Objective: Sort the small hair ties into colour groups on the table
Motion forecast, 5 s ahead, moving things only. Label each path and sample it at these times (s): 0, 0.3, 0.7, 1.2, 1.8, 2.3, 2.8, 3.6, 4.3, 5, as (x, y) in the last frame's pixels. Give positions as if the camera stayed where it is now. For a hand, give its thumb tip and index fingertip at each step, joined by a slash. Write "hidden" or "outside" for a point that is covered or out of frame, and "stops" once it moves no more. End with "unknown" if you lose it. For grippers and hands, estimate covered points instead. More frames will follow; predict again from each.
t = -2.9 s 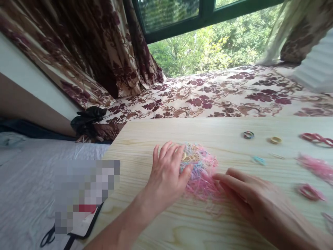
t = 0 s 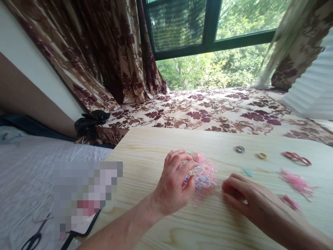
light blue hair tie: hidden hidden hidden hidden hidden hidden hidden hidden (209, 184) (235, 168)
thin pale yellow hair tie: hidden hidden hidden (224, 186) (269, 161) (264, 168) hidden hidden hidden hidden
left hand: (191, 174)/(200, 165) (190, 172)/(199, 164) (189, 170)/(199, 163) (188, 170)/(198, 163) (188, 171)/(198, 166) (186, 170)/(195, 166) (186, 170)/(195, 167) (192, 178)/(200, 175) (202, 185)/(207, 182) (192, 177)/(197, 179)
right hand: (227, 190)/(231, 199) (227, 189)/(230, 200) (225, 186)/(230, 198) (227, 184)/(232, 196) (275, 162)/(272, 163) (267, 164)/(265, 167) (236, 170)/(230, 173) (212, 183)/(204, 180) (210, 185)/(208, 191) (239, 170)/(235, 173)

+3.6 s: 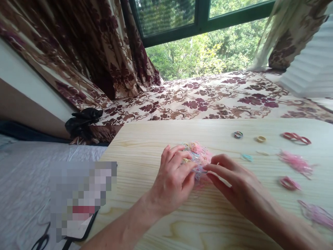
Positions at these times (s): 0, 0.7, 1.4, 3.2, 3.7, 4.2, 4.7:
light blue hair tie: hidden (208, 175) (235, 156) hidden hidden (247, 156) (247, 156)
left hand: (191, 170)/(199, 166) (202, 176)/(206, 173) (191, 169)/(196, 171) (186, 163)/(189, 158) (187, 165)/(190, 162) (187, 164)/(190, 164) (192, 171)/(198, 169)
right hand: (211, 173)/(203, 171) (209, 176)/(207, 182) (239, 157)/(235, 161) unknown

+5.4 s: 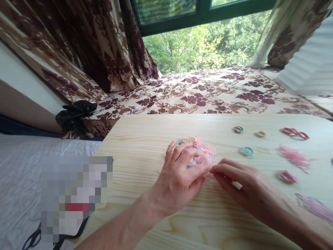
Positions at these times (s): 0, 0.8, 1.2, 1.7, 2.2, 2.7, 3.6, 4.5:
thin pale yellow hair tie: hidden hidden hidden hidden (211, 172) (241, 152) (261, 149) hidden
left hand: (205, 172)/(210, 166) (204, 169)/(204, 169) (199, 165)/(202, 169) (202, 168)/(209, 171) (202, 169)/(209, 172) (193, 165)/(203, 166) (192, 165)/(202, 167) (186, 160)/(196, 160)
right hand: (217, 172)/(211, 178) (218, 173)/(212, 179) (219, 171)/(212, 176) (219, 170)/(210, 168) (219, 171)/(213, 178) (245, 154)/(242, 159) (265, 147)/(263, 147) (220, 180)/(216, 189)

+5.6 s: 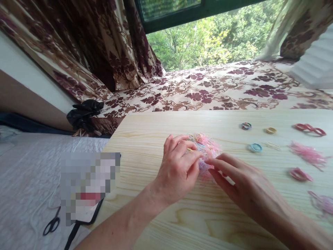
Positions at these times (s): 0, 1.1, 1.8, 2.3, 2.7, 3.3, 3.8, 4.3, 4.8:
thin pale yellow hair tie: hidden hidden hidden hidden (224, 161) (282, 145) hidden hidden hidden
left hand: (196, 157)/(204, 156) (199, 158)/(207, 156) (208, 163)/(210, 164) (205, 160)/(208, 164) (202, 159)/(208, 157) (195, 157)/(204, 154) (191, 155)/(199, 153) (188, 154)/(196, 154) (196, 160)/(204, 160)
right hand: (214, 168)/(202, 161) (222, 160)/(216, 163) (217, 167)/(210, 169) (219, 165)/(213, 166) (229, 160)/(226, 165) (292, 143)/(286, 147) (272, 139)/(266, 143) (224, 167)/(218, 170) (224, 168)/(217, 172)

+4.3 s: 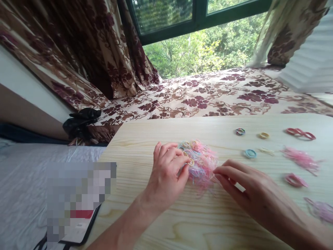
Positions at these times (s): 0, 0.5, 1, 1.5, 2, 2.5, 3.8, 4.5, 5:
thin pale yellow hair tie: hidden hidden hidden hidden hidden (210, 174) (236, 160) (269, 153) hidden
left hand: (184, 162)/(191, 163) (192, 169)/(200, 168) (189, 168)/(197, 167) (190, 167)/(197, 167) (193, 165)/(197, 168) (200, 170)/(206, 173) (195, 169)/(204, 170) (188, 166)/(197, 166) (187, 161)/(193, 163)
right hand: (220, 175)/(214, 178) (220, 176)/(214, 180) (219, 176)/(214, 181) (221, 176)/(215, 183) (222, 176)/(216, 181) (221, 176)/(213, 177) (244, 160)/(240, 165) (279, 150)/(275, 157) (253, 155)/(249, 161)

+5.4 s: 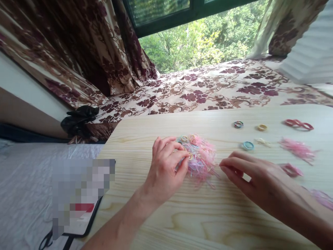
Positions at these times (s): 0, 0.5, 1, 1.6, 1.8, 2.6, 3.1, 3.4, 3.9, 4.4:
left hand: (184, 156)/(189, 158) (186, 158)/(192, 159) (201, 171)/(204, 171) (200, 169)/(203, 172) (201, 169)/(204, 171) (196, 167)/(201, 173) (200, 170)/(206, 176) (201, 171)/(208, 176) (191, 162)/(199, 162) (189, 162)/(199, 162)
right hand: (226, 166)/(223, 174) (224, 176)/(229, 183) (224, 173)/(228, 181) (223, 172)/(228, 181) (223, 172)/(226, 180) (224, 172)/(229, 182) (222, 171)/(216, 171) (220, 173)/(214, 176) (221, 165)/(219, 176) (226, 167)/(219, 174)

